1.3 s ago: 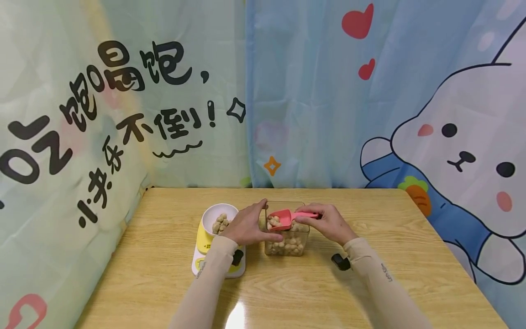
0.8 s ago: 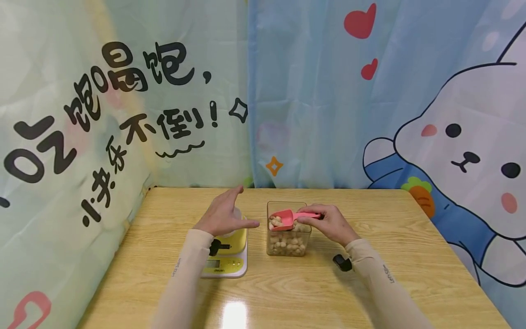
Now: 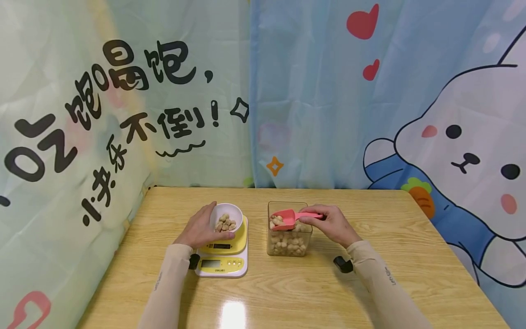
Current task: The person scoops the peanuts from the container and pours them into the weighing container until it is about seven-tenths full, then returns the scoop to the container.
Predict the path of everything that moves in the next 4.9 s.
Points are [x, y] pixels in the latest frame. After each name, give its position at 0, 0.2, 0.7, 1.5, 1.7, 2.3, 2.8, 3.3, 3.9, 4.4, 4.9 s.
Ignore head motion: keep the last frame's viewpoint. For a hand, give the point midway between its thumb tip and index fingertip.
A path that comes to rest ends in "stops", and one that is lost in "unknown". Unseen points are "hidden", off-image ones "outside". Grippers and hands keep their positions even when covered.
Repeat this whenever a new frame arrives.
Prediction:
pink plastic scoop: [288, 218] [290, 217] [290, 208] [272, 197] [263, 198] [247, 211] [249, 212] [272, 202] [297, 211] [294, 217] [291, 217]
scoopful of peanuts: [277, 220] [278, 218] [277, 210] [257, 200] [247, 201] [232, 221] [227, 224] hidden hidden hidden hidden
left hand: [244, 213] [244, 213] [245, 213] [244, 213] [245, 213] [244, 213] [245, 213] [245, 213] [245, 213] [251, 205] [286, 212]
right hand: [315, 213] [317, 211] [318, 203] [301, 194] [291, 194] [271, 204] [273, 205] [299, 197] [321, 207] [316, 211] [312, 211]

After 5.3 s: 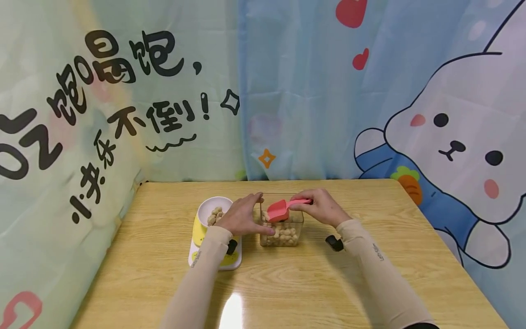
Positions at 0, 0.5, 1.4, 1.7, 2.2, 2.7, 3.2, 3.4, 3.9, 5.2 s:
pink plastic scoop: [283, 209] [282, 209] [279, 208] [281, 206] [284, 204] [285, 200] [273, 192] [262, 189] [242, 198] [290, 201]
small scoopful of peanuts: hidden hidden [264, 213] [264, 211] [266, 208] [266, 203] [254, 195] [243, 194] [226, 206] hidden
left hand: [287, 208] [287, 208] [286, 208] [281, 204] [260, 200] [236, 206] stops
right hand: [304, 201] [303, 203] [306, 200] [308, 200] [310, 200] [312, 195] [302, 188] [291, 185] [269, 192] [313, 195]

